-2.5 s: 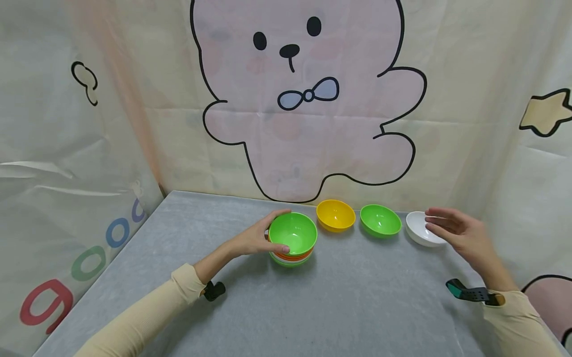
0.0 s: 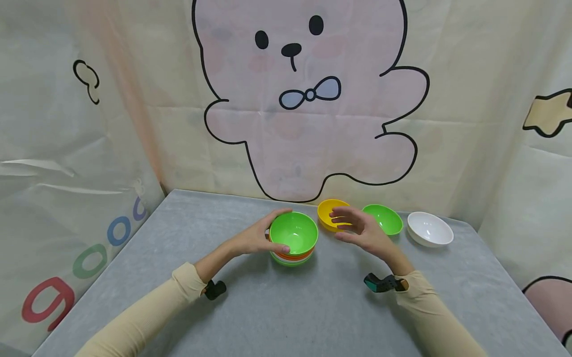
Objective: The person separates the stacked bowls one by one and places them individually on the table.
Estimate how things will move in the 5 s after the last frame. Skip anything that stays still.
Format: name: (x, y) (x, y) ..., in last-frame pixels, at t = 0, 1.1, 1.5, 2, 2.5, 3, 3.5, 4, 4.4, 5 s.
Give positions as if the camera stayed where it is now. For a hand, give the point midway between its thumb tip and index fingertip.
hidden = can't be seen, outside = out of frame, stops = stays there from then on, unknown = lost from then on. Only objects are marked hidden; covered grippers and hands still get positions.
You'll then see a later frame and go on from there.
green plastic bowl: (294, 233) (294, 233) (295, 233) (294, 233) (299, 228) (316, 218) (335, 216) (353, 219) (369, 222) (397, 224)
right hand: (339, 225) (304, 231) (302, 232) (300, 233) (306, 227) (322, 219) (342, 218) (361, 221) (375, 223) (405, 226)

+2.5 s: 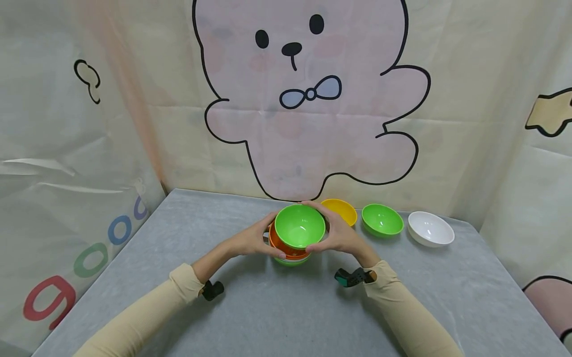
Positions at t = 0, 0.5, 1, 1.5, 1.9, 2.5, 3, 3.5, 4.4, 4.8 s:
green plastic bowl: (299, 227) (316, 218) (335, 216) (354, 219) (369, 221) (398, 224) (423, 229) (448, 236) (479, 242) (490, 244)
right hand: (306, 226) (322, 219) (343, 217) (361, 220) (376, 223) (405, 226) (432, 232) (458, 239) (488, 241) (498, 243)

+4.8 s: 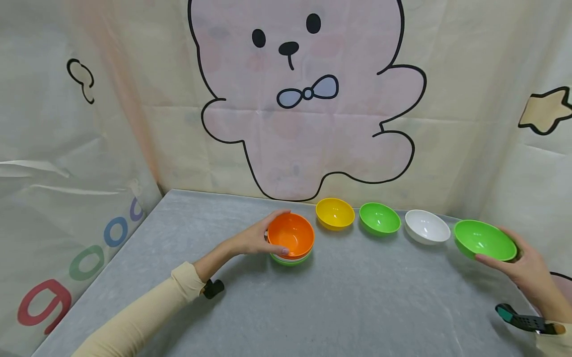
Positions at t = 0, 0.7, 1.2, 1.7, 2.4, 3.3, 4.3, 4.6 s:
right hand: (492, 240) (493, 240) (488, 239) (484, 238) (487, 241) (484, 226) (431, 222) (415, 222)

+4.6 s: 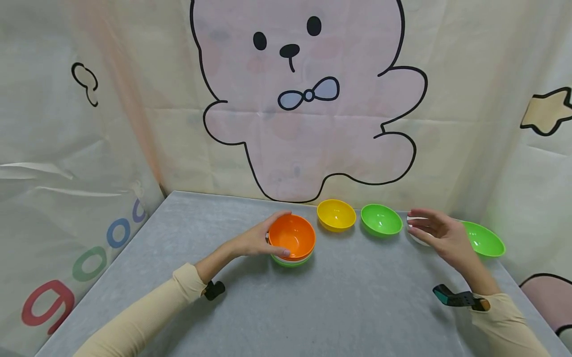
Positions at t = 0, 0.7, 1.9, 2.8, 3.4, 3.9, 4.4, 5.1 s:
right hand: (416, 223) (385, 225) (337, 231) (314, 234) (304, 238) (300, 237) stops

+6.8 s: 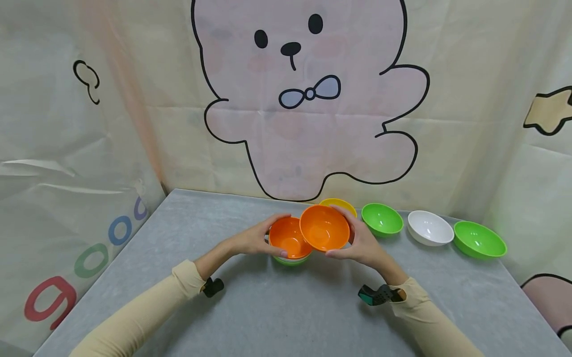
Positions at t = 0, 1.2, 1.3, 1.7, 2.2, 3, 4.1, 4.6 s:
orange plastic bowl: (324, 229) (366, 232) (369, 233) (392, 238) (416, 247) (473, 272) (511, 290) (511, 290)
right hand: (331, 230) (374, 232) (378, 233) (400, 239) (424, 249) (484, 272) (524, 292) (540, 284)

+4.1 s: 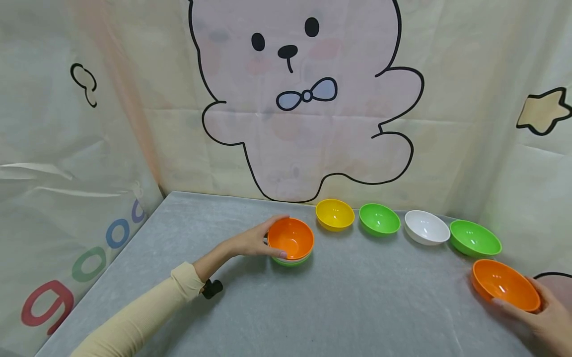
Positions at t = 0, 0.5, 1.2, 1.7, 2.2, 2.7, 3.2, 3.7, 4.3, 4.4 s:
right hand: (519, 289) (533, 280) (496, 252) (439, 243) (392, 236) (359, 231) (341, 231) (330, 232) (317, 234) (314, 235)

